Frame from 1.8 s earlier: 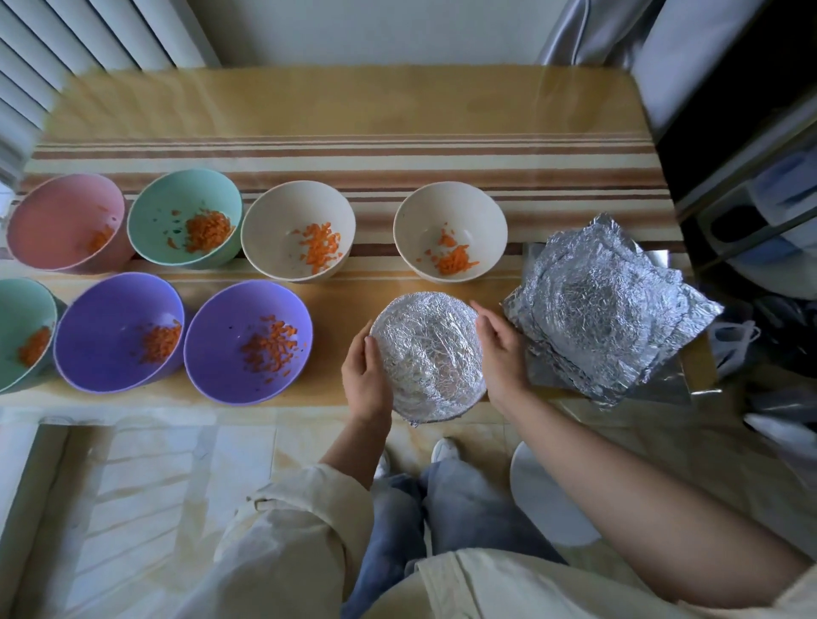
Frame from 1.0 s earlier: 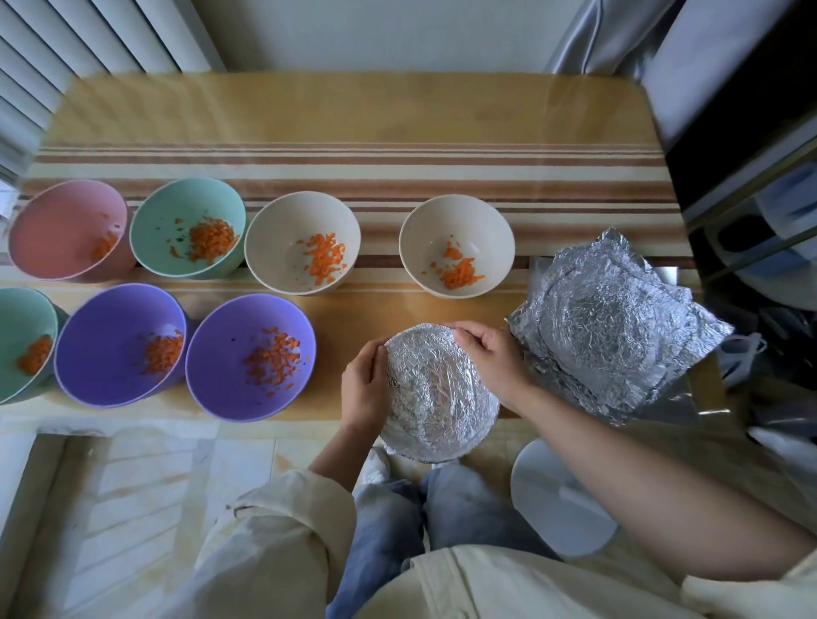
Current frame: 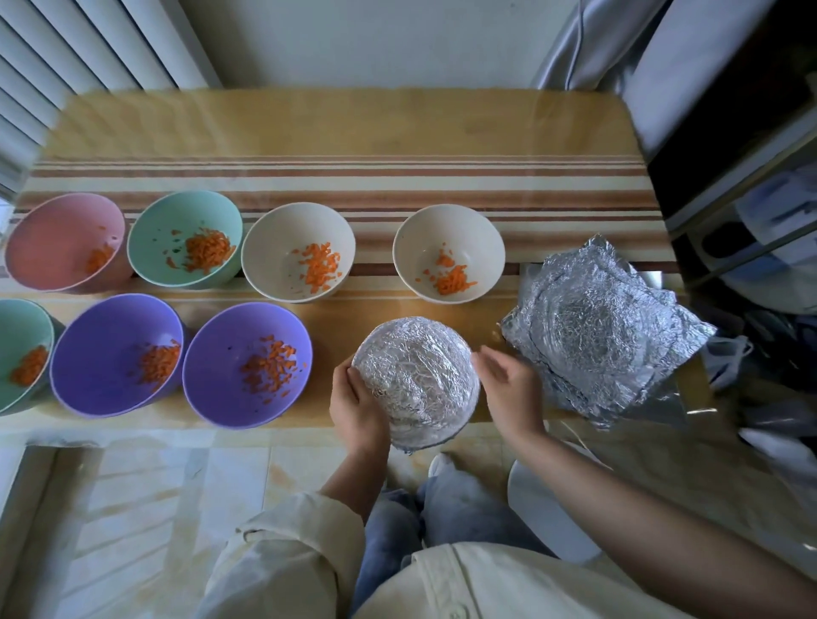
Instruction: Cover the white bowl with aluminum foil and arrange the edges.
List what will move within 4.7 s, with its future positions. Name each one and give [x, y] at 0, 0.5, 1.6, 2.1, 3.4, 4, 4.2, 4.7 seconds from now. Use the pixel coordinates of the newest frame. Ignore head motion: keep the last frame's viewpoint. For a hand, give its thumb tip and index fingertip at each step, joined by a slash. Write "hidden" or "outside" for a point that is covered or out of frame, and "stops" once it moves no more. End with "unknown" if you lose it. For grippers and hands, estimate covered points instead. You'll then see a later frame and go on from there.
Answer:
foil-covered white bowl: [415, 380] [417, 383] [413, 376] [414, 376] [417, 376] [421, 379] [422, 380] [428, 391]
left hand: [349, 370]/[363, 368] [357, 388]/[359, 392] [347, 369]/[355, 365] [349, 379]/[358, 372] [353, 370]/[360, 379] [354, 361]/[361, 377] [356, 358]/[363, 375] [367, 353]/[369, 368]
right hand: [475, 357]/[482, 345] [457, 340]/[453, 329] [463, 358]/[481, 360] [480, 337]/[493, 356] [476, 378]/[489, 378] [470, 358]/[479, 347] [473, 360]/[478, 349] [453, 329]/[447, 333]

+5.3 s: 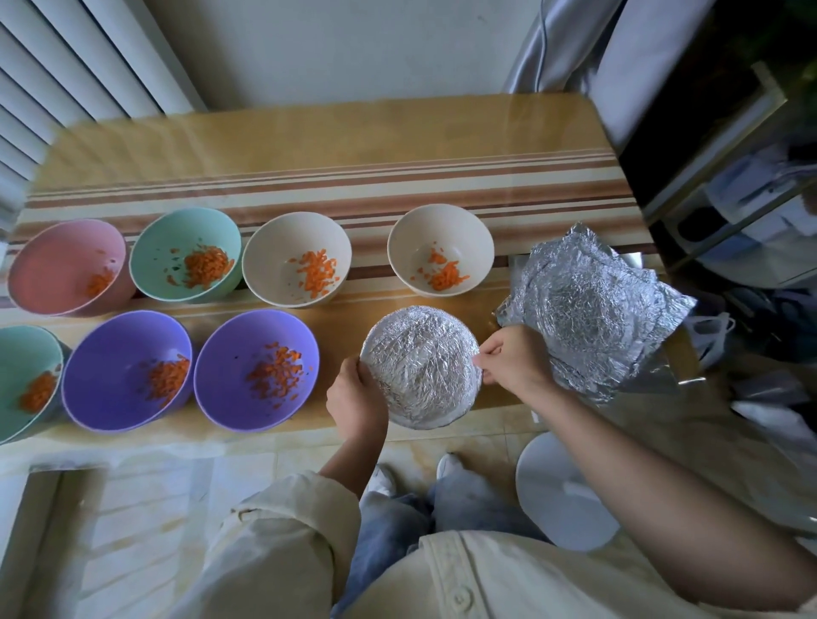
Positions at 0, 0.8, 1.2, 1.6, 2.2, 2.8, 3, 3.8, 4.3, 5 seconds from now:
foil-covered white bowl: [421, 366] [417, 364] [414, 359] [414, 358] [519, 317] [548, 231] [548, 227] [479, 221] [426, 224] [417, 226]
white bowl with chopped carrots: [440, 250] [440, 250] [440, 250] [440, 250] [440, 250] [439, 261] [443, 295] [438, 358] stops
left hand: [354, 364]/[361, 367] [352, 369]/[357, 371] [355, 373]/[361, 365] [359, 374]/[361, 359] [413, 295]/[411, 305] [401, 285]/[389, 271] [402, 301]/[392, 292] [386, 272]/[389, 264] [389, 257]/[400, 247] [398, 260]/[399, 265]
right hand: [475, 361]/[478, 365] [460, 393]/[467, 389] [439, 405]/[445, 401] [441, 379]/[452, 379] [561, 348]/[555, 352] [581, 263]/[574, 267] [577, 261]/[570, 263] [505, 254]/[497, 251] [451, 258]/[446, 252] [457, 243]/[462, 237]

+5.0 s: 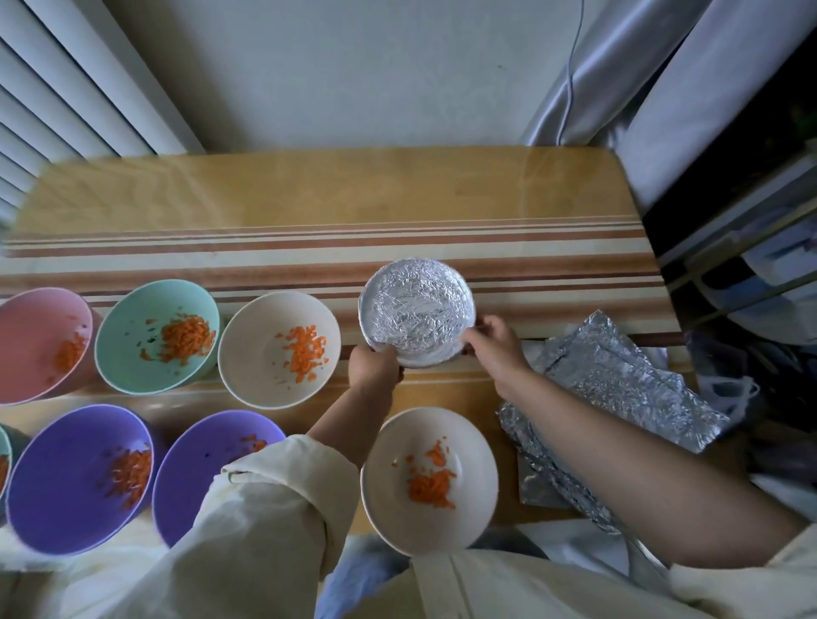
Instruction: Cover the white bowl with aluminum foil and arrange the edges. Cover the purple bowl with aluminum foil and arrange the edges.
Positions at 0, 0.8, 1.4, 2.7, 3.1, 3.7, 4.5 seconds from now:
crinkled aluminum foil sheet: [610, 393] [610, 393] [610, 393] [610, 393] [610, 393] [610, 393] [578, 404]
left hand: [393, 349]/[394, 353] [396, 352]/[400, 364] [372, 333]/[365, 302] [377, 355]/[364, 346] [369, 457]/[365, 444] [368, 485]/[373, 476] [381, 484]/[376, 471]
right hand: [460, 333]/[466, 324] [444, 349]/[456, 349] [466, 337]/[478, 338] [467, 370]/[476, 381] [477, 456]/[483, 462] [522, 473]/[520, 456] [603, 429]/[606, 441]

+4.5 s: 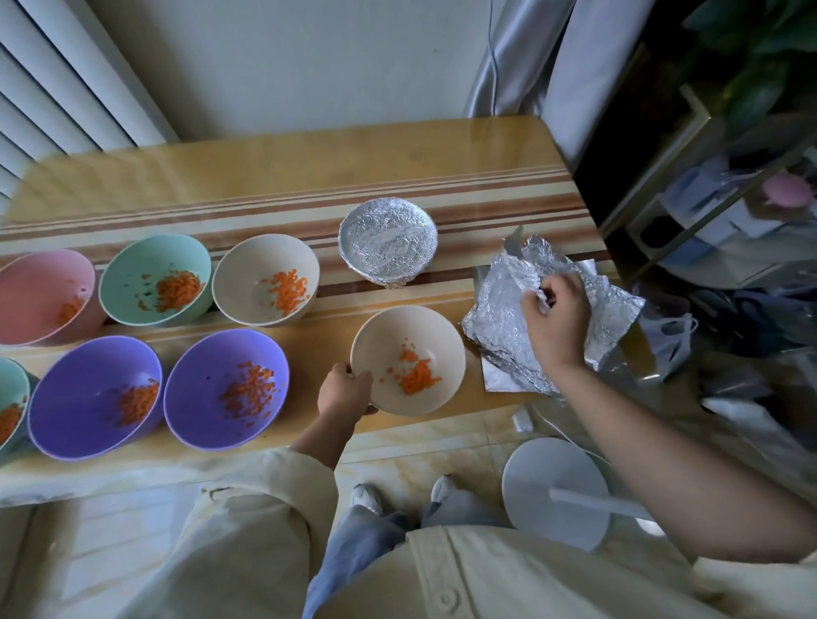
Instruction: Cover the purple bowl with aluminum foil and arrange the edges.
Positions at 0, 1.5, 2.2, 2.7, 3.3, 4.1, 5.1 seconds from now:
crinkled aluminum foil sheet: [530, 316] [418, 347] [416, 362] stops
left hand: [365, 377]/[360, 374] [338, 346]/[340, 386] [367, 322]/[349, 362] [346, 324]/[338, 359] [377, 339]/[363, 319] [401, 349]/[379, 315] [315, 346]/[352, 379]
right hand: [534, 294]/[536, 298] [456, 321]/[472, 355] [451, 315]/[480, 338] [458, 313]/[478, 341] [452, 309]/[465, 338] [410, 344]/[416, 309] [448, 318]/[460, 313]

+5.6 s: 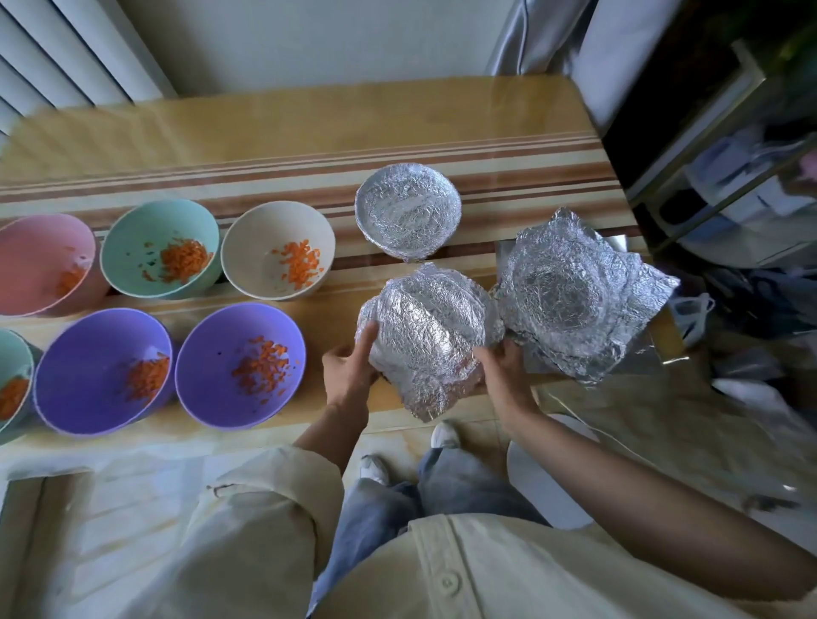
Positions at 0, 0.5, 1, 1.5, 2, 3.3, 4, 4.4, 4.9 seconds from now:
left hand: [380, 321]/[369, 348] [379, 334]/[368, 352] [352, 327]/[353, 338] [348, 327]/[349, 338] [351, 320]/[355, 335] [428, 316]/[400, 288] [402, 317]/[378, 293] [366, 323]/[353, 311] [440, 330]/[405, 301]
right hand: [477, 348]/[485, 346] [481, 294]/[488, 299] [480, 299]/[495, 323] [490, 312]/[488, 332] [485, 295]/[490, 314] [437, 309]/[440, 274] [441, 302]/[445, 273] [477, 302]/[474, 289] [481, 303]/[481, 288]

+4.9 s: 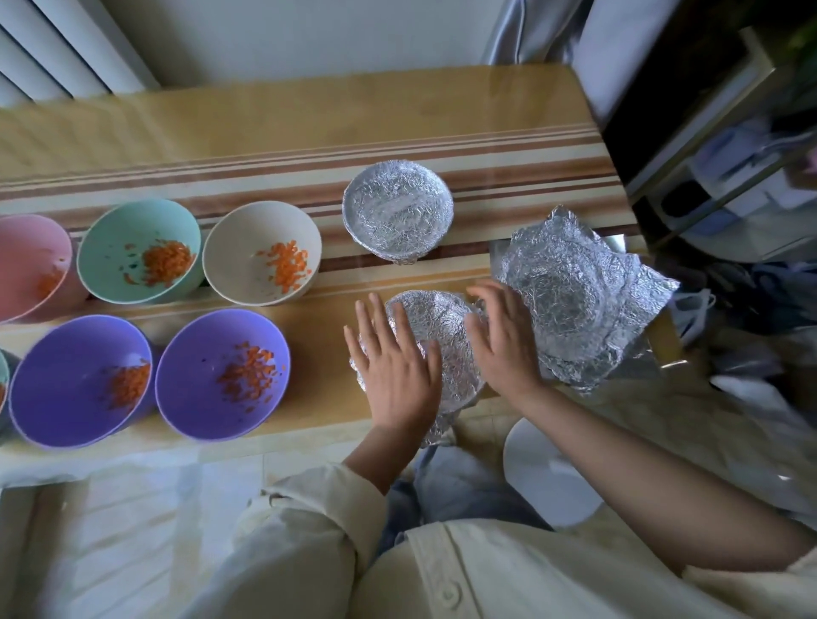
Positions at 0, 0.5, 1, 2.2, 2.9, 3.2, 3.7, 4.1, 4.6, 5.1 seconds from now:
crinkled aluminum foil sheet: [428, 354] [424, 356] [423, 349] [423, 346] [419, 344] [420, 343] stops
left hand: [428, 338]/[394, 307] [401, 346]/[371, 324] [394, 338]/[369, 305] [358, 333]/[361, 322] [382, 379]/[383, 394] [372, 370]/[384, 395] [378, 371]/[379, 394] [371, 372]/[376, 398] [383, 361]/[372, 399] [385, 375]/[383, 406]
right hand: [472, 311]/[472, 294] [437, 315]/[443, 284] [444, 310]/[450, 282] [393, 402]/[404, 383] [408, 404]/[411, 406] [409, 405]/[412, 407] [405, 403]/[408, 405] [393, 412]/[399, 398] [409, 406]/[412, 404] [404, 401]/[406, 401]

